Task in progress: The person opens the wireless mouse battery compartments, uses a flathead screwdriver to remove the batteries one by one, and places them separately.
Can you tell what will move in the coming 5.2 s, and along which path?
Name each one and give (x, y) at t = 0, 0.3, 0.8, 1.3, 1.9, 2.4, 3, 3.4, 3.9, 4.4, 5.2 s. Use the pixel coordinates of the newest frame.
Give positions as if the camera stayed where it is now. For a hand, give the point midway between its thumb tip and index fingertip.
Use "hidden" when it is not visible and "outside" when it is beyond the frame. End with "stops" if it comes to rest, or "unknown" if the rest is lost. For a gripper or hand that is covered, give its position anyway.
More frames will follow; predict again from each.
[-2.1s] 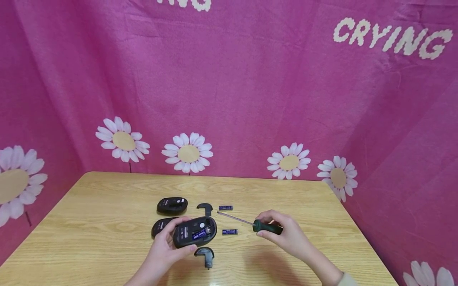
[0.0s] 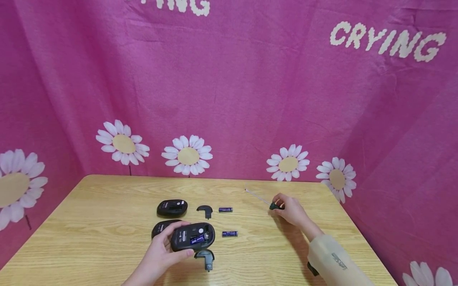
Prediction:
black wireless mouse: (192, 238) (193, 238) (194, 238) (193, 238) (195, 237) (197, 238) (201, 239) (202, 241) (200, 241) (185, 242) (168, 256)
blue AA battery: (198, 240) (198, 239) (200, 240) (199, 240) (201, 240) (203, 241) (207, 242) (208, 244) (209, 245) (224, 241) (230, 255)
left hand: (197, 232) (198, 232) (199, 231) (198, 231) (199, 230) (202, 231) (206, 233) (207, 233) (206, 235) (190, 238) (175, 252)
right hand: (275, 204) (274, 205) (275, 205) (276, 199) (267, 194) (252, 206) (224, 229) (218, 238) (220, 239) (234, 237) (239, 248)

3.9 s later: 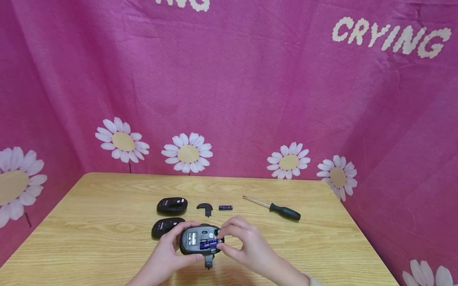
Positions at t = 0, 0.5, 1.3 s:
black wireless mouse: (200, 240) (185, 241) (168, 255)
blue AA battery: (209, 244) (224, 240) (230, 254)
left hand: (206, 234) (190, 236) (175, 250)
right hand: (220, 237) (234, 235) (239, 247)

